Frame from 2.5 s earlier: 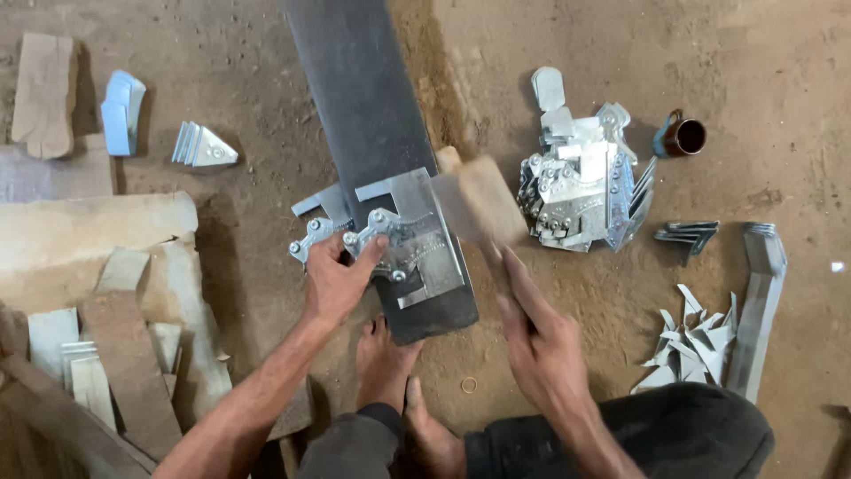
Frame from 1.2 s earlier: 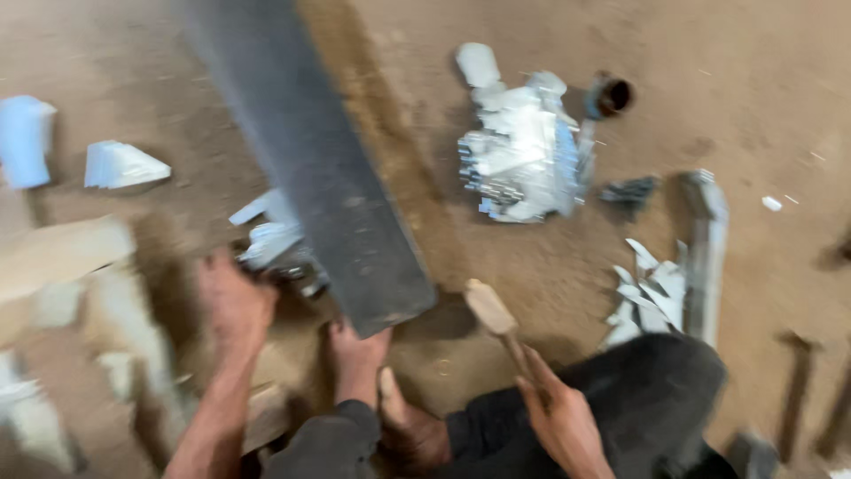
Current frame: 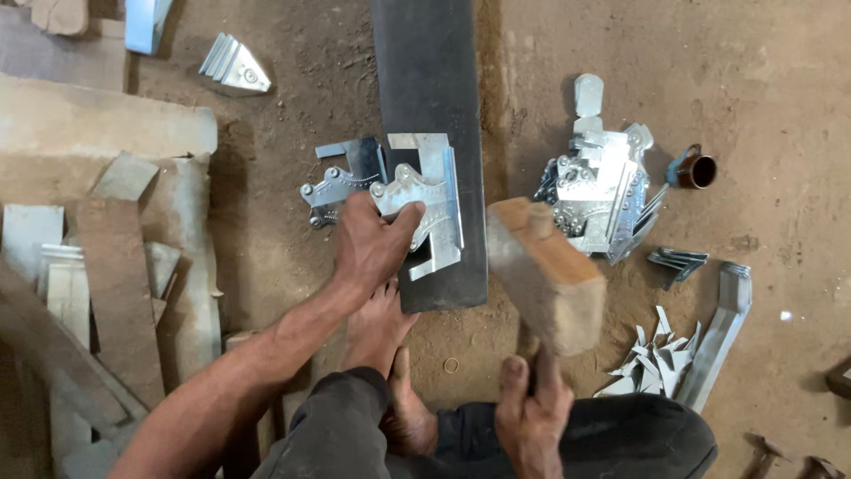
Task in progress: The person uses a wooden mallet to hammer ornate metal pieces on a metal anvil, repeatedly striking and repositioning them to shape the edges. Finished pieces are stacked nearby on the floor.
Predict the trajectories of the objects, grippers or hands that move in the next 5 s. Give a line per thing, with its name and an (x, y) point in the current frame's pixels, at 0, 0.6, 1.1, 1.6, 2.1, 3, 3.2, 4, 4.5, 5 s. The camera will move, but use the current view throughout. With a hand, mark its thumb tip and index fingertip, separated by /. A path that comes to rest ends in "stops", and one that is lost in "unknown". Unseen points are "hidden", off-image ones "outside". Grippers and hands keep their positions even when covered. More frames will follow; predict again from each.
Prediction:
wooden mallet: (544, 282) (495, 212) (500, 188) (538, 262) (546, 254) (494, 234) (511, 282) (620, 241) (592, 229) (586, 190)
ornate metal plate: (425, 202) (418, 208) (417, 212) (414, 212) (410, 217) (410, 221) (407, 222) (442, 210) stops
left hand: (414, 212)/(412, 226) (411, 214)/(418, 210) (405, 220)/(412, 216) (407, 219)/(413, 215) (400, 226)/(400, 222) (399, 229)/(401, 223) (397, 230)/(396, 231) (394, 234)/(421, 221) stops
right hand: (520, 344)/(533, 316) (504, 312)/(519, 273) (511, 276)/(516, 244) (533, 324)/(534, 305) (538, 327)/(551, 287) (520, 318)/(534, 276) (517, 349)/(520, 323) (576, 302)/(554, 315) (560, 290)/(549, 269) (561, 248)/(555, 221)

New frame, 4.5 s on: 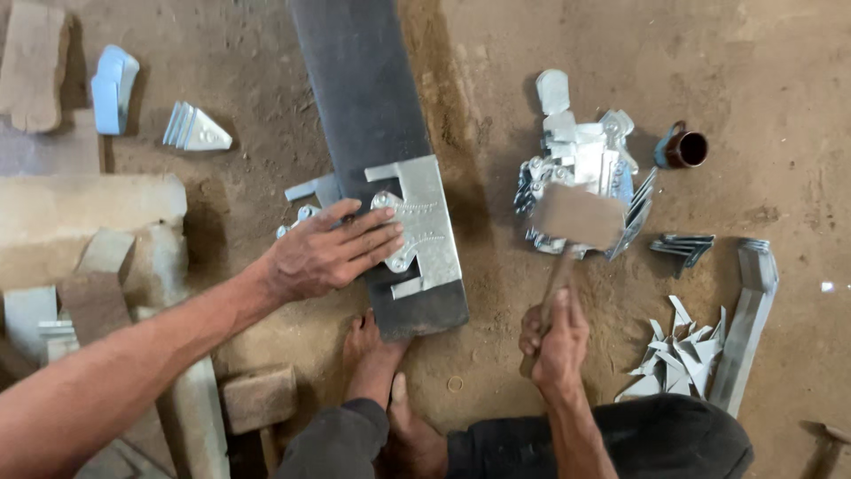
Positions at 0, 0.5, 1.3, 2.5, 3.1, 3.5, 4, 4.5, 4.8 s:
wooden mallet: (576, 224) (560, 185) (536, 191) (469, 219) (476, 170) (502, 279) (516, 341) (521, 333) (542, 306)
ornate metal plate: (415, 226) (415, 227) (402, 227) (400, 223) (403, 225) (400, 223) (563, 186) stops
ornate metal plate: (314, 200) (314, 200) (314, 200) (314, 200) (314, 200) (314, 200) (314, 200) (320, 223) (319, 208)
left hand: (369, 256)/(397, 239) (368, 255)/(396, 237) (371, 225)/(357, 240) (375, 221)/(346, 243) (379, 220)/(351, 239) (376, 220)/(352, 240) (458, 210)/(448, 184) (313, 235)/(259, 206) (288, 243)/(289, 229)
right hand: (551, 291)/(539, 269) (542, 248)/(536, 220) (533, 299)/(555, 249) (495, 317)/(507, 268) (504, 295)/(511, 247) (516, 363)/(528, 321) (534, 423)/(549, 385) (541, 411)/(555, 382) (542, 384)/(560, 347)

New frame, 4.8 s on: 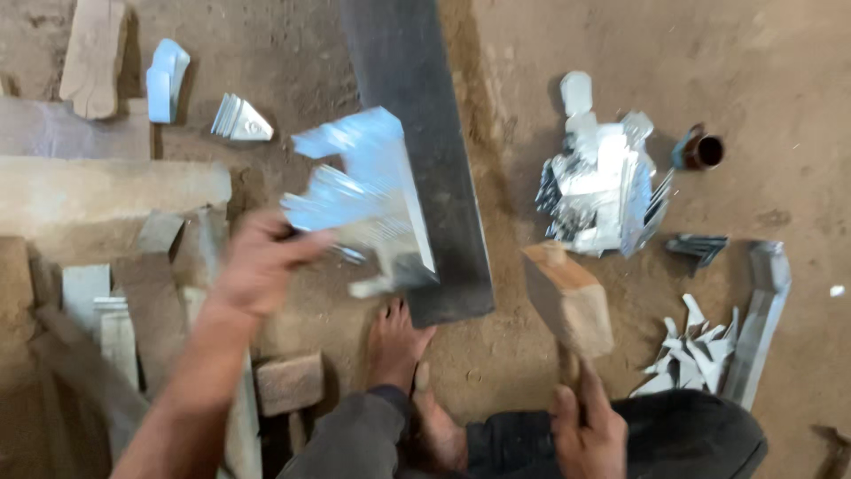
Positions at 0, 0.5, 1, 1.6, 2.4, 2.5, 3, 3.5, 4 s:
wooden mallet: (568, 303) (546, 260) (518, 228) (530, 194) (559, 269) (521, 283) (508, 241) (513, 212) (536, 268)
ornate metal plate: (364, 202) (432, 219) (424, 227) (422, 233) (418, 236) stops
left hand: (331, 235)/(331, 222) (422, 216)/(426, 214) (412, 222)/(411, 217) (408, 232)/(407, 224) (407, 235)/(406, 232) (405, 236)/(404, 230) (403, 241)/(400, 229) (403, 244)/(405, 238) (397, 242)/(386, 240)
right hand: (567, 379)/(585, 343) (545, 348)/(560, 311) (533, 332)/(549, 291) (518, 288)/(528, 243) (555, 355)/(564, 318) (541, 355)/(550, 317) (520, 318)/(532, 273) (523, 301)/(534, 256) (535, 352)/(540, 325)

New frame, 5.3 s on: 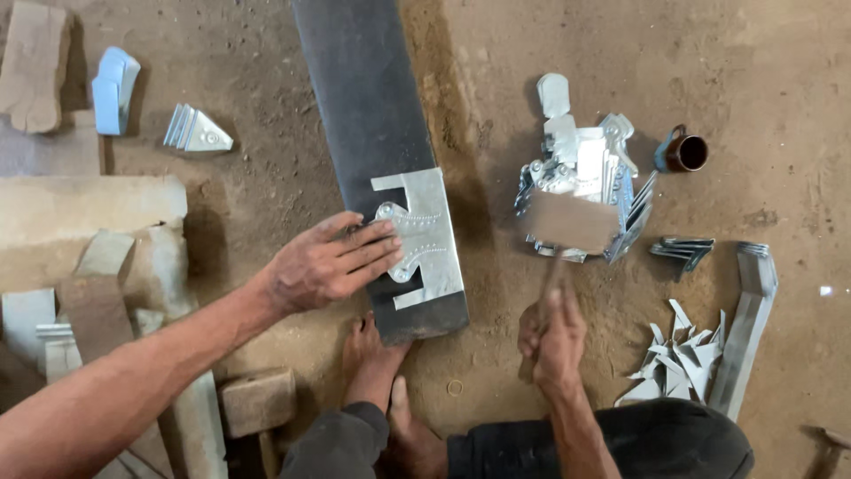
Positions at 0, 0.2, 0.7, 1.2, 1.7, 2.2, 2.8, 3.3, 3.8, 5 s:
wooden mallet: (570, 229) (501, 225) (497, 203) (562, 190) (548, 197) (513, 258) (502, 185) (527, 330) (513, 371) (566, 378)
ornate metal plate: (416, 239) (418, 239) (418, 238) (401, 222) (406, 221) (405, 222) (407, 225) (399, 227) (570, 195) (570, 195)
long steel rail anvil: (366, 136) (366, 136) (366, 136) (366, 136) (366, 136) (366, 136) (366, 136) (366, 136) (366, 136) (368, 112)
left hand: (373, 268)/(396, 252) (371, 270)/(393, 253) (372, 267)/(395, 254) (368, 226)/(363, 231) (377, 227)/(371, 230) (378, 229)/(370, 237) (380, 228)/(369, 243) (370, 232)/(357, 246) (440, 253)/(433, 218) (356, 247)/(348, 225)
right hand: (545, 293)/(535, 270) (516, 279)/(520, 250) (509, 271)/(519, 237) (524, 282)/(558, 234) (533, 295)/(556, 248) (519, 345)/(530, 305) (508, 266)/(530, 209) (545, 403)/(551, 364) (520, 434)/(531, 400) (489, 338)/(482, 327)

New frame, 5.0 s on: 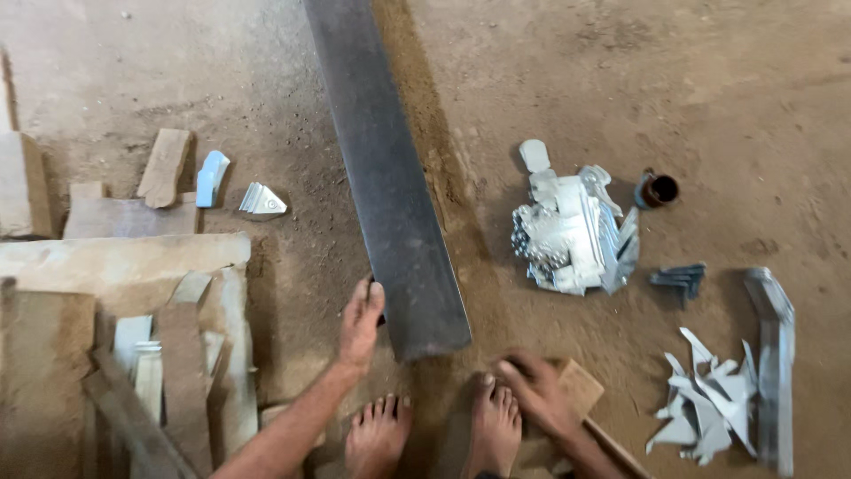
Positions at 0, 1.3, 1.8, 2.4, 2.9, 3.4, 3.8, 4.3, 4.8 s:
long steel rail anvil: (380, 173) (382, 188) (382, 144) stops
stack of ornate metal plates: hidden hidden (548, 238) (448, 271) (460, 285) (457, 279) (459, 276) (464, 281) (460, 261)
left hand: (378, 283)/(375, 271) (376, 299)/(365, 266) (542, 239)/(515, 221) (422, 260)/(438, 222) (429, 284)/(451, 227) (428, 266)/(431, 264) (429, 264)/(436, 258) (437, 270)/(449, 217) (421, 356)/(424, 353)
right hand: (500, 365)/(496, 360) (418, 359)/(438, 347) (532, 249)/(577, 223) (445, 303)/(462, 283) (467, 320)/(473, 312) (563, 270)/(597, 252) (542, 265)/(601, 241) (451, 322)/(454, 315) (454, 290)/(454, 290)

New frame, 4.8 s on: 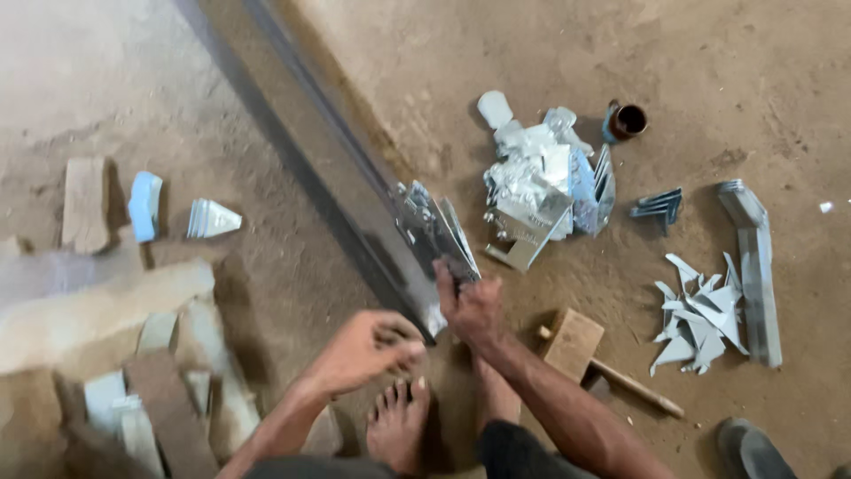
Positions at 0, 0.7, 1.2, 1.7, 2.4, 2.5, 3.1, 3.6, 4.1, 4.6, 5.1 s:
wooden mallet: (574, 349) (574, 349) (600, 322) (441, 209) (597, 99) (688, 196) (686, 184) (519, 168) (436, 218) (477, 179) (447, 235)
stack of ornate metal plates: (436, 237) (278, 260) (300, 251) (315, 245) (319, 246) (316, 246) (316, 245) (322, 237) (354, 283) stops
left hand: (418, 345)/(420, 339) (300, 264)/(299, 256) (313, 260)/(314, 246) (332, 248)/(337, 239) (338, 247)/(346, 241) (336, 249)/(340, 240) (335, 248)/(334, 242) (340, 241)/(329, 233) (347, 268)/(355, 232) stops
right hand: (436, 268)/(436, 268) (534, 307)/(536, 273) (462, 343)/(465, 316) (488, 282)/(481, 315) (556, 262)/(530, 274) (544, 271)/(521, 276) (539, 281)/(523, 296) (515, 269)/(519, 292) (486, 275)/(481, 300) (512, 280)/(517, 295) (522, 303)/(528, 310)

